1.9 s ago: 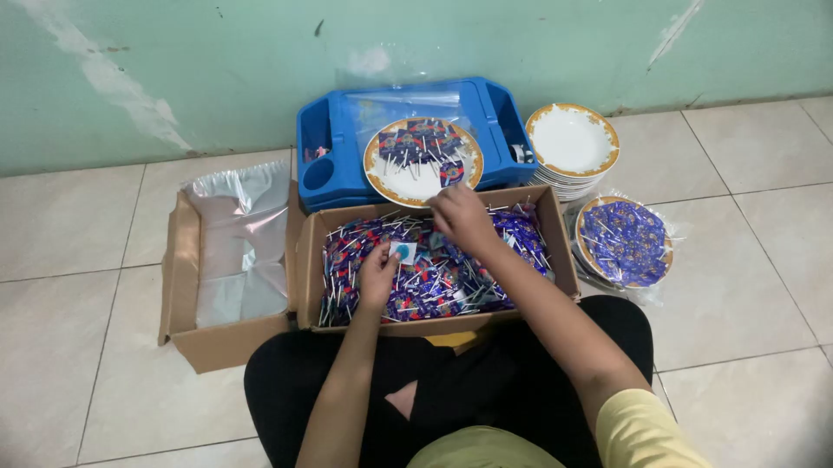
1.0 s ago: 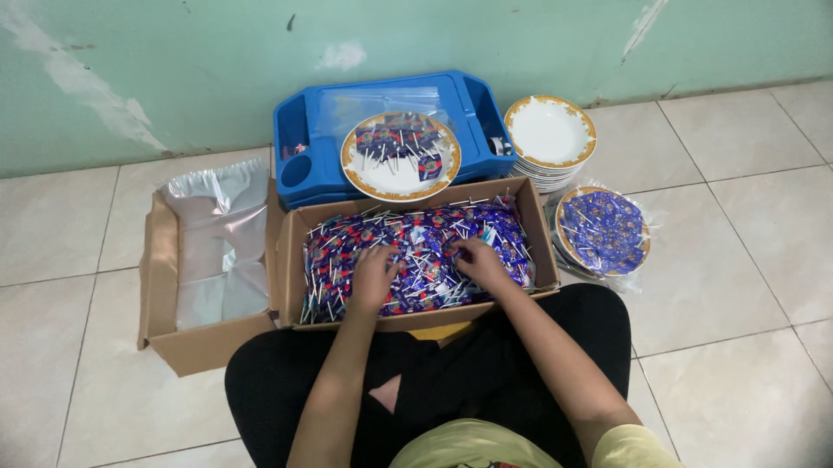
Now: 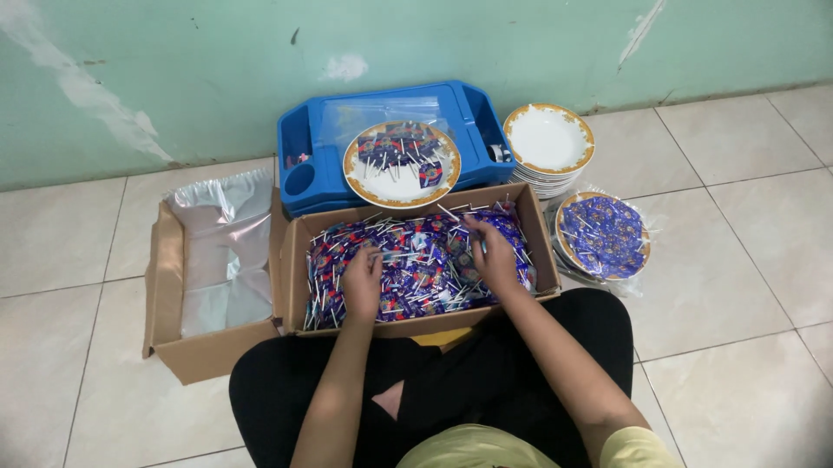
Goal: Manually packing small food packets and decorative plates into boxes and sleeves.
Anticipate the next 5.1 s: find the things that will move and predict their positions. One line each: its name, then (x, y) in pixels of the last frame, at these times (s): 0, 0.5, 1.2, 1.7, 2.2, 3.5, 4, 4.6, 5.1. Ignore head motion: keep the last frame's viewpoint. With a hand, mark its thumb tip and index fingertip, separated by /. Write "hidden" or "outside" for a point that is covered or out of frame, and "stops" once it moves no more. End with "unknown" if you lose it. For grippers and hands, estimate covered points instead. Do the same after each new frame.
purple lollipop packet: (381, 255) (369, 252) (376, 252) (378, 195) (386, 186) stops
purple lollipop packet: (465, 226) (428, 178) stops
purple lollipop packet: hidden hidden hidden hidden hidden hidden (414, 257) (425, 181) (401, 183)
left hand: (382, 258)/(381, 251) (373, 257)/(371, 253) (378, 256)/(379, 252) (379, 202)/(384, 199) (395, 193)/(390, 185) (356, 255)/(344, 243) (358, 251)/(354, 242) (361, 250)/(357, 240) (364, 251)/(364, 240)
right hand: (471, 237)/(467, 223) (444, 181)/(436, 173) (441, 182)/(432, 171) (484, 245)/(473, 238) (474, 251)/(466, 246) (415, 263)/(403, 251) (417, 268)/(414, 256) (430, 189)/(424, 180) (409, 193)/(407, 184)

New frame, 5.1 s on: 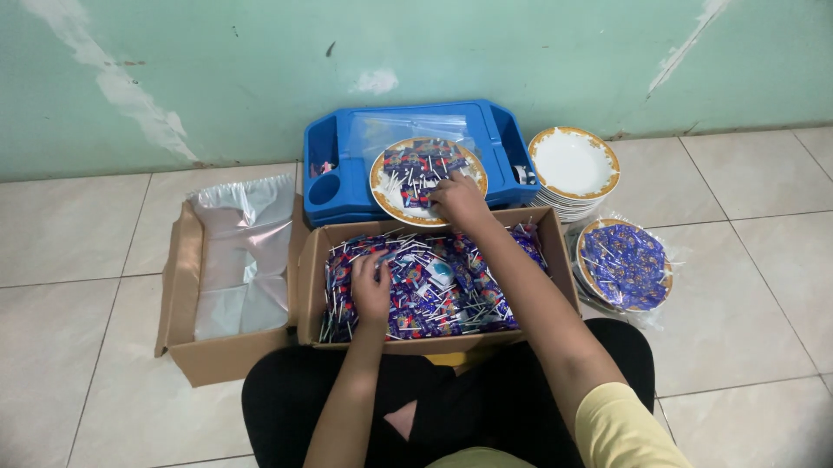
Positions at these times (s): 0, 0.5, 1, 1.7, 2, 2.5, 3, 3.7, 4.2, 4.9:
purple lollipop packet: (383, 260) (403, 256) (453, 197) (445, 195) (440, 196) (444, 194) (444, 194) (444, 194) hidden hidden
purple lollipop packet: hidden hidden hidden hidden hidden hidden (406, 265) (382, 220) (399, 199) (401, 196)
left hand: (385, 263)/(386, 253) (401, 267)/(392, 252) (398, 267)/(389, 250) (394, 267)/(398, 255) (396, 272)/(403, 261) (423, 295)/(416, 274) (424, 283)/(422, 274) (379, 227)/(389, 212) (391, 206)/(397, 204) (394, 213)/(399, 209)
right hand: (433, 208)/(431, 199) (407, 265)/(404, 245) (461, 199)/(456, 197) (449, 196)/(448, 198) (445, 196)/(442, 196) (461, 278)/(452, 255) (450, 292)/(450, 286) (449, 290)/(449, 285) (449, 289)/(449, 284) (455, 284)/(449, 265)

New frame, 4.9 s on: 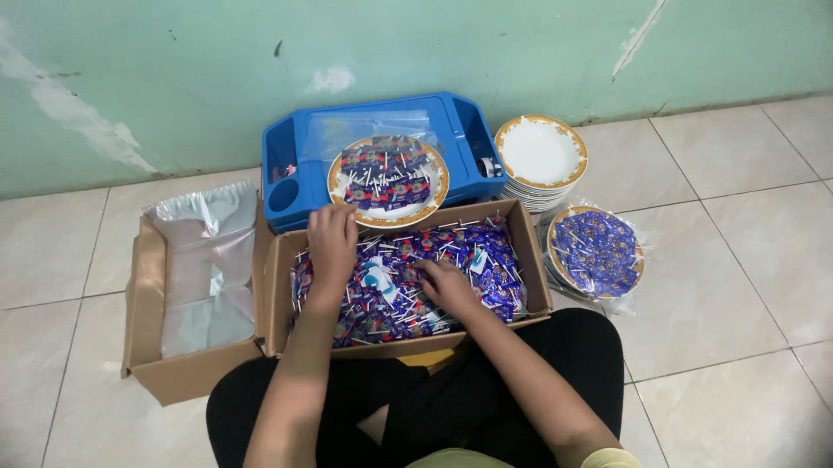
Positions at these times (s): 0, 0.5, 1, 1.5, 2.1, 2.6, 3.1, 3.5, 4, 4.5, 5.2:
purple lollipop packet: hidden (430, 273) (420, 283) (447, 202) (431, 179) (425, 184) hidden hidden hidden hidden hidden
purple lollipop packet: hidden hidden hidden hidden (392, 265) (397, 264) (397, 198) (389, 195) stops
left hand: (351, 214)/(357, 210) (381, 290)/(384, 270) (417, 294)/(418, 271) (402, 295)/(403, 278) (398, 279)/(402, 264) (398, 280)/(394, 254) (393, 275)/(388, 254) (393, 278)/(392, 257) (398, 291)/(395, 270) (412, 297)/(411, 274) (368, 283)/(372, 262)
right hand: (422, 282)/(415, 263) (433, 273)/(425, 267) (429, 289)/(413, 276) (456, 206)/(450, 193) (433, 185)/(435, 183) (400, 284)/(397, 269) (403, 202)/(398, 195) (397, 203)/(393, 195) (421, 209)/(416, 204) (426, 307)/(430, 273) (439, 290)/(437, 275)

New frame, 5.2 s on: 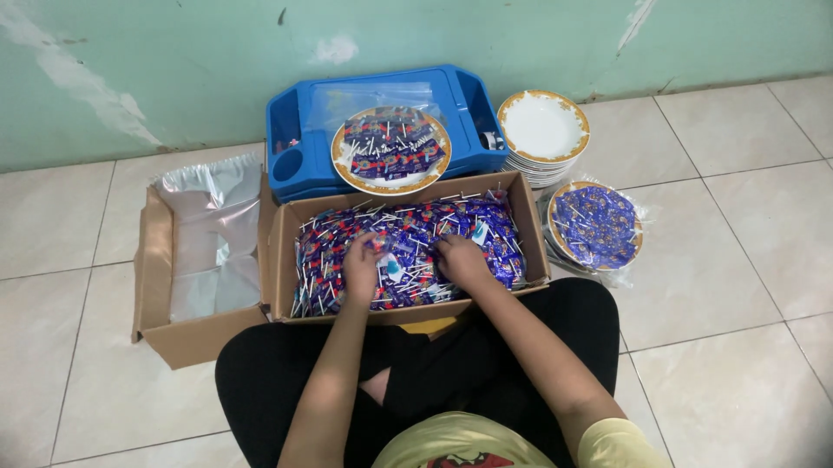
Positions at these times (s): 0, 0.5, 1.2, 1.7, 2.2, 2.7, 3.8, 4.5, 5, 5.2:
purple lollipop packet: (375, 242) (364, 215) (359, 167) (363, 168) (364, 167) (364, 167) (364, 167) hidden hidden hidden
purple lollipop packet: hidden hidden (435, 247) (434, 249) (436, 243) (440, 241) (422, 155) stops
left hand: (372, 254)/(375, 234) (365, 219)/(365, 210) (358, 175)/(362, 171) (367, 178)/(371, 170) (353, 195)/(355, 184) (384, 263)/(379, 245) (388, 264)/(388, 248) (401, 259)/(394, 228) (347, 237)/(341, 213) (346, 235)/(349, 231)
right hand: (441, 263)/(439, 249) (441, 255)/(434, 244) (440, 257)/(433, 247) (440, 258)/(432, 248) (441, 251)/(434, 239) (444, 246)/(434, 234) (424, 162)/(421, 160) (410, 267)/(399, 258) (426, 259)/(425, 253) (430, 255)/(427, 248)

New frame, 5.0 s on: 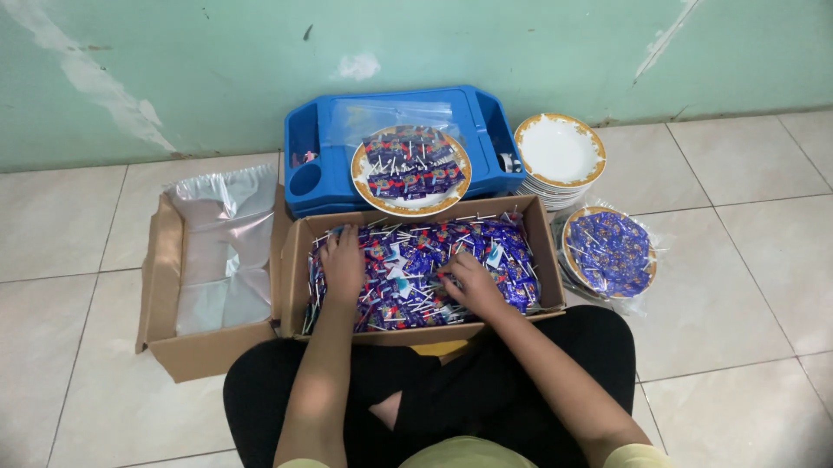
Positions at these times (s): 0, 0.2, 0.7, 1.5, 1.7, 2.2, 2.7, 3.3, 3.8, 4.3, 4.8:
purple lollipop packet: (444, 276) (449, 269) (446, 186) (411, 183) (410, 184) (413, 182) hidden hidden hidden hidden hidden
purple lollipop packet: hidden hidden (368, 258) (368, 255) (372, 255) (388, 238) (408, 182) (406, 193) (411, 193) (411, 193) hidden
purple lollipop packet: hidden hidden hidden hidden hidden hidden hidden hidden (412, 273) (443, 260) (439, 269)
left hand: (359, 252)/(355, 227) (359, 250)/(361, 245) (355, 257)/(356, 250) (370, 260)/(368, 254) (374, 257)/(373, 250) (375, 254)/(371, 241) (377, 197)/(370, 192) (392, 217)/(387, 213) (396, 292)/(389, 273) (360, 270)/(364, 265) (369, 287)/(382, 269)
right hand: (441, 279)/(440, 273) (445, 275)/(442, 268) (451, 192)/(442, 181) (418, 185)/(416, 180) (413, 183)/(412, 180) (398, 234)/(399, 227) (410, 182)/(416, 186) (408, 190)/(406, 188) (411, 278)/(412, 263) (443, 272)/(448, 259) (436, 281)/(439, 273)

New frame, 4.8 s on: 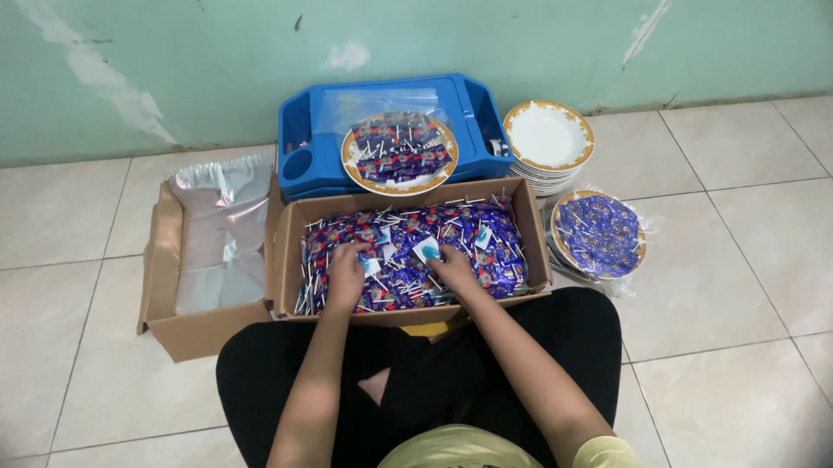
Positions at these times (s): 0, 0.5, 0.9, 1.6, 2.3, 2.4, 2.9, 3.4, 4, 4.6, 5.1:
purple lollipop packet: (427, 250) (429, 254) (428, 250) (437, 248) (435, 250) (435, 250) (441, 240) (424, 161) (406, 170) stops
purple lollipop packet: hidden (377, 260) (375, 263) (362, 179) (377, 174) stops
left hand: (358, 265)/(370, 248) (382, 266)/(386, 261) (380, 262)/(382, 258) (357, 185)/(365, 174) (378, 174)/(374, 167) (385, 174)/(378, 168) (366, 232)/(368, 220) (369, 241)/(376, 232) (368, 243)/(377, 231) (362, 246)/(363, 234) (370, 254)/(363, 238)
right hand: (424, 261)/(428, 253) (428, 255)/(429, 256) (424, 250)/(429, 245) (436, 249)/(438, 244) (435, 249)/(435, 244) (435, 247)/(434, 242) (439, 243)/(452, 229) (428, 164)/(425, 154) (404, 158)/(405, 158) (411, 237)/(410, 234) (372, 246)/(352, 225)

